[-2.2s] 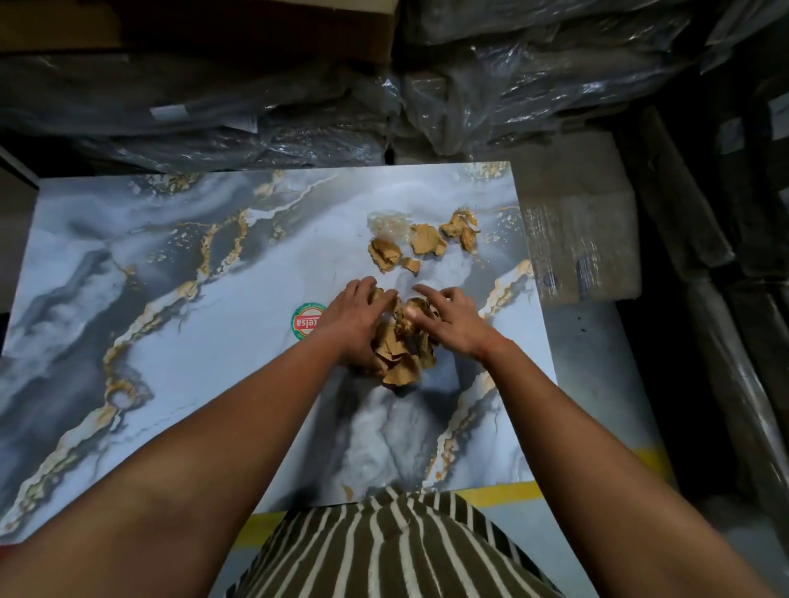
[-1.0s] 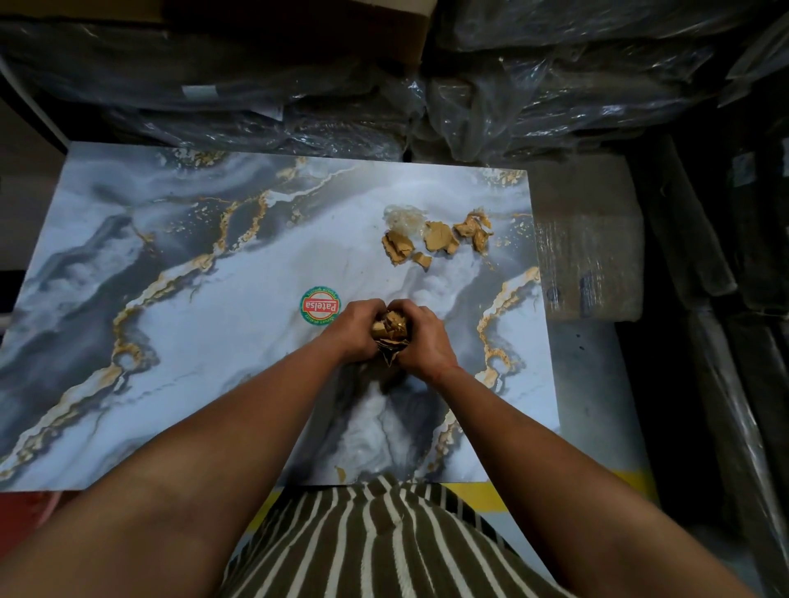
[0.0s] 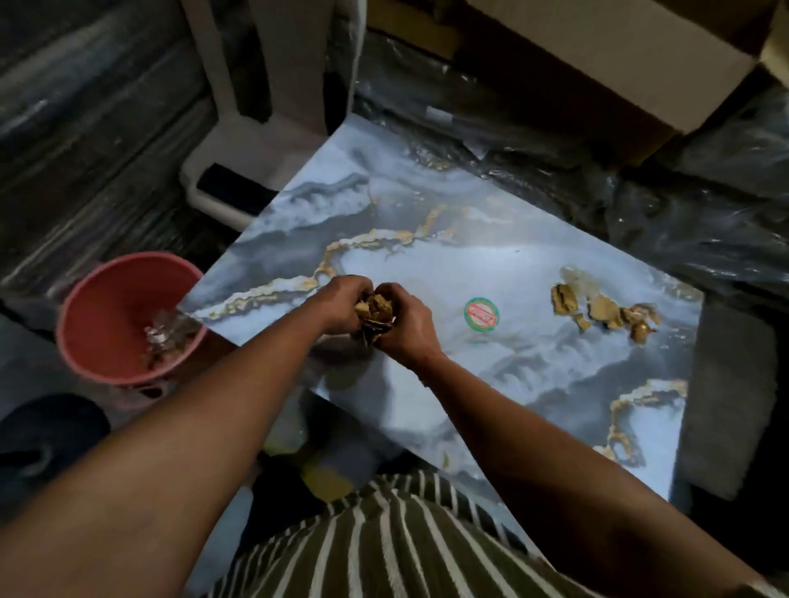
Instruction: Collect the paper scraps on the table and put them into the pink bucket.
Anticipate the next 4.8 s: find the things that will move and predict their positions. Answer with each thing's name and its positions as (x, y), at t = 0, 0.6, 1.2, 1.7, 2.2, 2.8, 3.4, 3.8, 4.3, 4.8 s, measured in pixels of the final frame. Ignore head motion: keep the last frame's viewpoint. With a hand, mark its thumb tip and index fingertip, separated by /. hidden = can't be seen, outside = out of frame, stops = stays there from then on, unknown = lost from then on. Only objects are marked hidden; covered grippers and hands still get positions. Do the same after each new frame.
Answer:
bunch of brown paper scraps: (375, 314) (111, 317) (88, 292) (139, 313) (153, 339) stops
brown paper scraps with clear plastic: (599, 308) (599, 308) (599, 308) (599, 308) (599, 308) (599, 308) (599, 308) (599, 308) (599, 308) (586, 299)
left hand: (358, 330)/(369, 307) (44, 345)/(52, 317) (35, 319)/(40, 296) (94, 336)/(100, 316) (95, 338)/(54, 298) (108, 306)/(48, 243) (330, 311)/(302, 243) (436, 352)/(431, 283) (496, 343)/(499, 275) (551, 321)/(584, 248)
right hand: (357, 337)/(374, 300) (46, 350)/(46, 308) (41, 301)/(35, 261) (117, 315)/(122, 269) (107, 320)/(108, 279) (123, 297)/(130, 248) (349, 334)/(362, 294) (459, 379)/(467, 340) (610, 334)/(639, 326) (586, 316)/(633, 285)

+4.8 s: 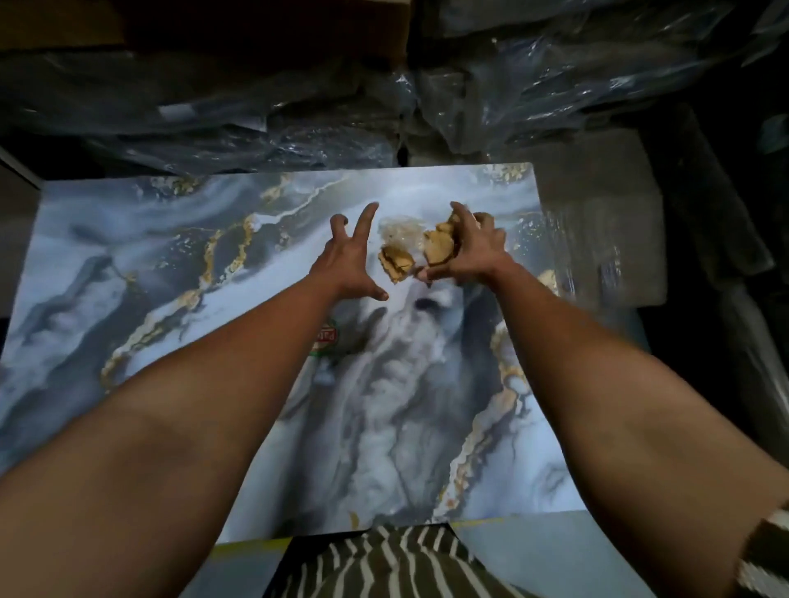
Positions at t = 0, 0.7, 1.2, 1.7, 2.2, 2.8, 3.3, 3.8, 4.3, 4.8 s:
brown paper scraps with clear plastic: (422, 245) (407, 270) (372, 326) (297, 380) (104, 465) outside outside (4, 533) (34, 511) (34, 511)
left hand: (389, 301)/(375, 204) (406, 295)/(401, 263) (369, 343)/(365, 330) (294, 422)/(283, 408) (62, 528)/(35, 523) outside outside outside outside outside
right hand: (420, 275)/(454, 206) (398, 297)/(402, 258) (377, 346)/(367, 333) (300, 414)/(288, 394) (77, 531)/(60, 512) outside outside outside outside outside

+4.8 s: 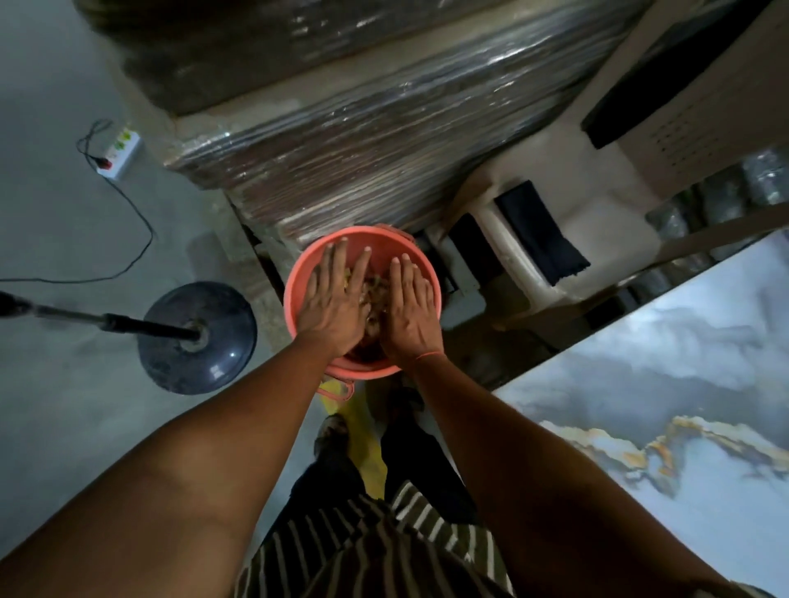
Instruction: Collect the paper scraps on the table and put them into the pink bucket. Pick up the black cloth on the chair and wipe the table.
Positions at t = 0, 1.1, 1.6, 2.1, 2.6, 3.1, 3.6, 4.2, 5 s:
black folded cloth: (540, 233) (540, 233) (540, 233) (540, 233) (550, 232) (537, 234) (587, 220) (752, 310) (612, 417)
left hand: (369, 300)/(360, 248) (575, 434)/(600, 357) (614, 366)/(642, 297) (560, 249)/(591, 190) (522, 231)/(558, 198) (508, 233)/(533, 211) (582, 202)/(580, 195) (743, 269)/(745, 271) (595, 383)/(622, 374)
right hand: (377, 310)/(400, 264) (623, 475)/(694, 447) (652, 404)/(708, 371) (608, 277)/(662, 243) (543, 254)/(565, 239) (554, 254)/(544, 251) (639, 228)/(652, 217) outside (623, 451)/(653, 409)

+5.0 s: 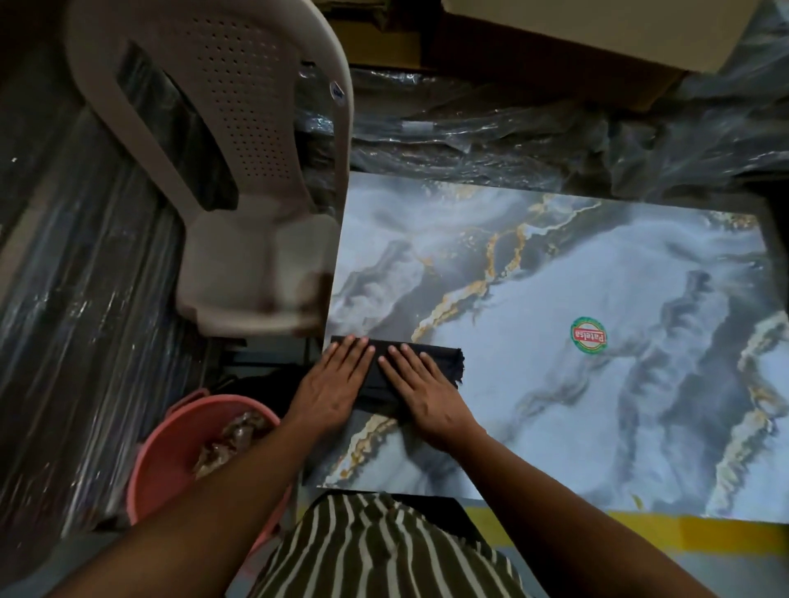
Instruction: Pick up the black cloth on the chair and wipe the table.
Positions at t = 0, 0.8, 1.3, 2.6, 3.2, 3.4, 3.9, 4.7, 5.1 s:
black folded cloth: (392, 374) (389, 398) (401, 188) (381, 475) (414, 353) (430, 281) (452, 193) (457, 429) (472, 486)
left hand: (346, 385)/(361, 353) (346, 424)/(361, 376) (372, 193)/(376, 168) (326, 505)/(350, 455) (375, 371)/(392, 334) (395, 290)/(408, 256) (427, 201)/(435, 174) (419, 453)/(437, 411) (429, 518)/(450, 468)
right hand: (403, 396)/(388, 357) (406, 422)/(385, 382) (406, 212)/(391, 181) (396, 517)/(373, 471) (432, 383)/(412, 343) (445, 309)/(428, 269) (456, 211)/(450, 184) (473, 475)/(457, 429) (493, 537)/(472, 489)

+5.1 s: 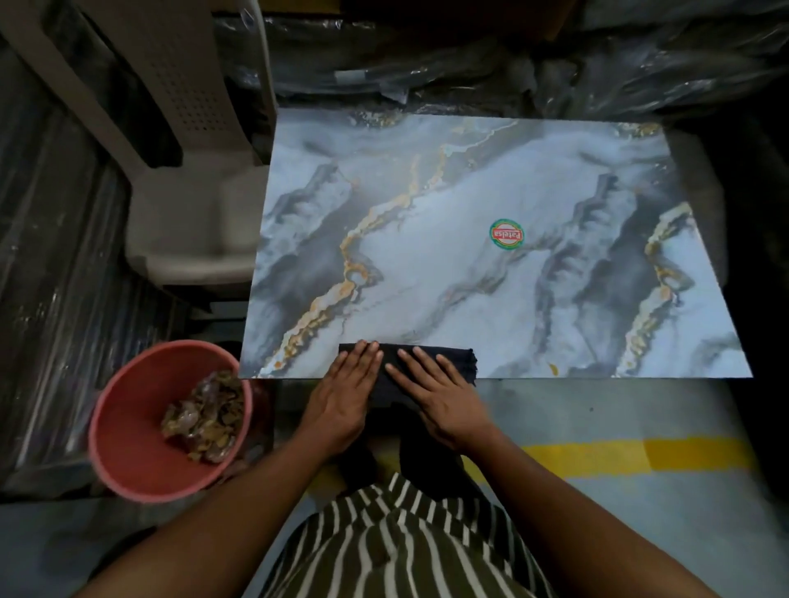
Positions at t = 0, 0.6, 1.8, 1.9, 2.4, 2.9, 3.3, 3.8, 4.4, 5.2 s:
black folded cloth: (402, 371) (427, 276) (459, 152) (457, 172) (459, 296) (475, 371) (482, 319) (489, 180) (492, 125) (544, 333)
left hand: (358, 395)/(376, 351) (390, 292)/(405, 262) (429, 168)/(436, 140) (426, 189)/(434, 161) (416, 317)/(430, 279) (429, 400)/(445, 355) (441, 344)/(452, 304) (459, 197)/(465, 170) (465, 139)/(470, 112) (508, 354)/(517, 314)
right hand: (420, 408)/(395, 363) (443, 311)/(424, 267) (462, 172)/(450, 147) (461, 191)/(449, 167) (475, 327)/(455, 287) (495, 409)/(472, 365) (506, 347)/(479, 309) (499, 201)/(485, 173) (496, 137)/(484, 116) (557, 363)/(543, 320)

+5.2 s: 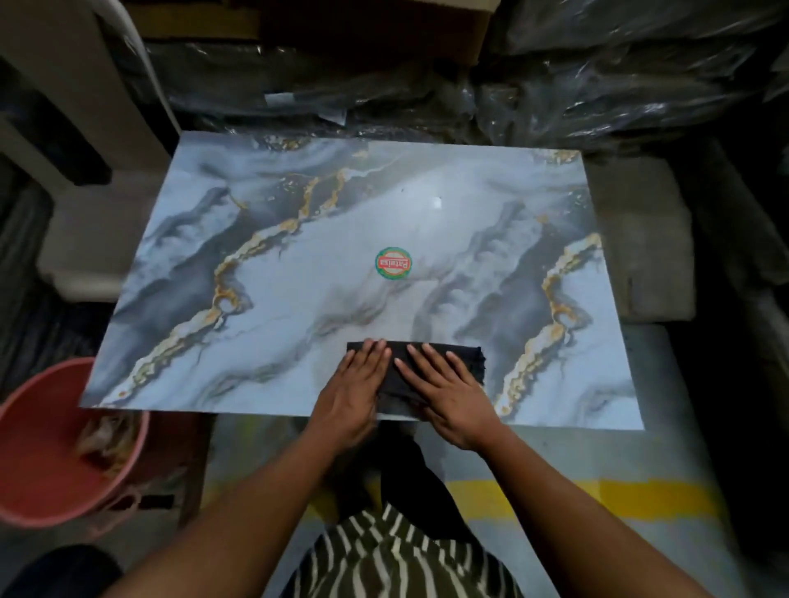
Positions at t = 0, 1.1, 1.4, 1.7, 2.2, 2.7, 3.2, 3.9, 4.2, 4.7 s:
black folded cloth: (409, 372) (460, 219) (465, 168) (468, 154) (478, 224) (501, 397) (516, 408) (549, 182) (548, 153) (563, 235)
left hand: (369, 394)/(385, 351) (428, 237)/(435, 210) (436, 184)/(442, 157) (441, 169)/(447, 142) (453, 237)/(455, 214) (454, 423)/(471, 377) (475, 437)/(488, 389) (525, 194)/(529, 167) (528, 163)/(528, 141) (534, 253)/(543, 221)
right hand: (422, 406)/(404, 359) (470, 239)/(452, 211) (468, 183)/(456, 162) (470, 169)/(461, 147) (482, 248)/(470, 220) (512, 430)/(498, 387) (534, 445)/(516, 396) (552, 199)/(542, 175) (550, 167)/(539, 146) (568, 255)/(560, 225)

